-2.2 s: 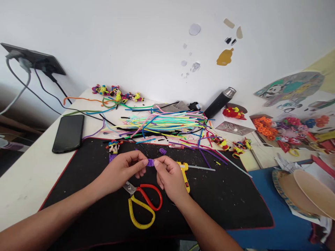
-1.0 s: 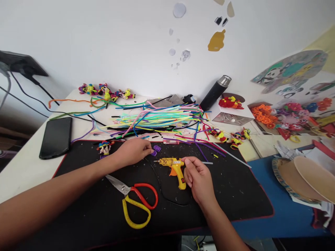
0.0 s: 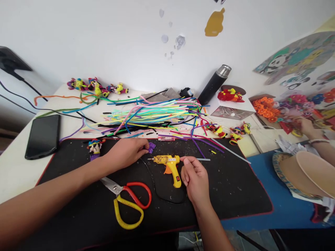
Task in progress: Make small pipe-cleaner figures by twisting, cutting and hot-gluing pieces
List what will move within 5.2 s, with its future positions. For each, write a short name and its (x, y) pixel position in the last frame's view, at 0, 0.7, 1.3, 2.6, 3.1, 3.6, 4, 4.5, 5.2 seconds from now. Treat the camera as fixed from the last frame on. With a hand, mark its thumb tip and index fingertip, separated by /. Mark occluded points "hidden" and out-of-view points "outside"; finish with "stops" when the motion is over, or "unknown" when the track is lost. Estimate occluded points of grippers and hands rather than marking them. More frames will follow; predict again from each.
small folded purple pipe-cleaner piece: (150, 150) (151, 150) (142, 147) stops
left hand: (146, 151)/(147, 151) (152, 150)/(157, 149) (141, 144)/(144, 142) (133, 147)/(135, 149) (106, 144)/(106, 152) (97, 155)/(95, 165) (112, 140)/(103, 152) (143, 127)/(147, 129) (142, 124)/(142, 128)
right hand: (185, 158)/(180, 161) (184, 158)/(179, 160) (183, 158)/(178, 161) (182, 158)/(177, 162) (180, 162)/(180, 169) (170, 156)/(173, 167) (138, 164)/(144, 174) (153, 150)/(150, 160) (160, 131)/(157, 132)

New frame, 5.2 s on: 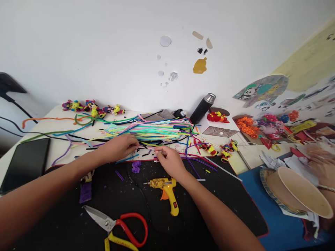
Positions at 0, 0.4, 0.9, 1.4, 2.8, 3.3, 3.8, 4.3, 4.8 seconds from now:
long pale pink pipe cleaner: hidden (147, 147) (147, 148) (149, 146) (157, 149) (161, 143) (191, 134) (120, 156) (57, 165)
left hand: (139, 146)/(138, 150) (139, 146)/(139, 150) (139, 147)/(138, 151) (137, 144)/(138, 147) (139, 146)/(138, 150) (139, 140)/(136, 142) (141, 149)/(142, 149) (143, 171)/(147, 170) (130, 166)/(136, 161)
right hand: (157, 152)/(154, 153) (156, 150)/(156, 146) (156, 148)/(156, 144) (169, 147)/(167, 148) (179, 154)/(174, 153) (182, 146)/(179, 151) (214, 159)/(206, 164) (151, 179)/(147, 186) (145, 172)/(143, 178)

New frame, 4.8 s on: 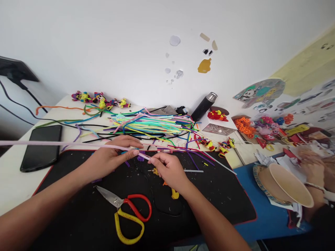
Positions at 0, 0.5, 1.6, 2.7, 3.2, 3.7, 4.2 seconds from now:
long pale pink pipe cleaner: (79, 144) (152, 116) (19, 169) (37, 125) (40, 113) (24, 100) (37, 141)
scissors with red and yellow handles: (125, 208) (125, 208) (123, 207) (139, 193) (144, 168) (143, 169) (160, 151)
left hand: (140, 151)/(143, 148) (135, 148)/(137, 141) (116, 142)/(118, 151) (133, 112)/(138, 122) (131, 107)/(136, 120) (96, 88)/(113, 105) (126, 111)/(134, 123)
right hand: (151, 158)/(149, 164) (171, 146)/(168, 153) (128, 227)/(126, 209) (138, 204)/(133, 188) (143, 165)/(144, 169) (144, 166)/(143, 170) (166, 147)/(154, 151)

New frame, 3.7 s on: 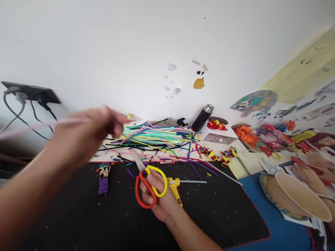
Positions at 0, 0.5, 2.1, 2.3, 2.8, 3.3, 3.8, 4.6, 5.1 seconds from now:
long pale pink pipe cleaner: (63, 122) (66, 151) (85, 140) (87, 140) (90, 139) (93, 135) (135, 79) (142, 124) (85, 116)
scissors with red and yellow handles: (147, 178) (162, 160) (160, 168) (161, 167) (160, 167) (162, 166) (154, 172) (166, 169) (161, 169)
left hand: (111, 110)/(122, 121) (132, 126)/(139, 135) (137, 124)/(140, 134) unknown
right hand: (147, 175)/(146, 179) (166, 156)/(156, 161) (157, 164)/(146, 162) (156, 164)/(145, 163) (154, 164)/(145, 164) (154, 162)/(147, 164) (143, 171)/(141, 175) (159, 165)/(147, 168) (154, 164)/(145, 166)

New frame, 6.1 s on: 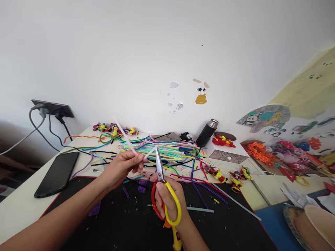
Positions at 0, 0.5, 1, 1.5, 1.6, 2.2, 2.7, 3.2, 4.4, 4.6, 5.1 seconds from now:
long pale pink pipe cleaner: (127, 139) (149, 141) (144, 122) (113, 148) (88, 138) (151, 117) (121, 154) (110, 147) (132, 143) (140, 148) (143, 147)
scissors with red and yellow handles: (163, 188) (152, 196) (152, 194) (154, 192) (153, 193) (151, 195) (151, 196) (152, 195) (150, 196) (150, 197) (152, 195)
left hand: (146, 155)/(140, 166) (154, 167)/(143, 172) (150, 149)/(138, 152) (136, 157)/(127, 171) (134, 158)/(128, 168) (148, 149)/(136, 154) (134, 156)/(128, 168) (140, 157)/(135, 163) (140, 158)/(130, 164) (138, 159)/(127, 168) (120, 148)/(123, 147)
right hand: (156, 182)/(147, 182) (142, 192)/(138, 189) (141, 193)/(137, 192) (146, 187)/(139, 185) (143, 188)/(137, 188) (141, 194)/(136, 191) (140, 193)/(135, 192) (138, 192)/(135, 192) (142, 194)/(133, 193) (142, 195)/(132, 195) (146, 194)/(135, 194)

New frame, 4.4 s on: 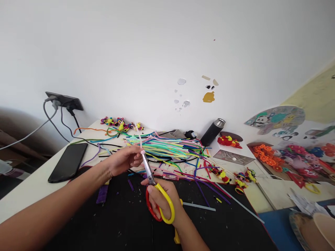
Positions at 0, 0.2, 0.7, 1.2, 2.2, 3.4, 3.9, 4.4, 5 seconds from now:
long pale pink pipe cleaner: (140, 137) (147, 143) (151, 142) stops
scissors with red and yellow handles: (155, 190) (155, 190) (157, 189) (158, 189) (154, 194) (158, 187) (152, 196) (154, 194) outside
tiny pink pipe-cleaner coil: hidden hidden (145, 150) (145, 151) (138, 157) (146, 151) (143, 157) (136, 154) (119, 139)
left hand: (147, 152)/(137, 158) (144, 153)/(134, 161) (128, 140)/(131, 141) (145, 154)/(140, 160) (146, 154)/(141, 158) (150, 152)/(145, 153) (145, 158)/(141, 162) (140, 158)/(133, 161) (124, 139)/(116, 147)
right hand: (148, 186)/(139, 185) (147, 187)/(138, 186) (152, 187)/(141, 186) (152, 186)/(141, 186) (144, 191)/(137, 189) (149, 183)/(142, 182) (146, 195)/(134, 188) (155, 197)/(138, 194) outside

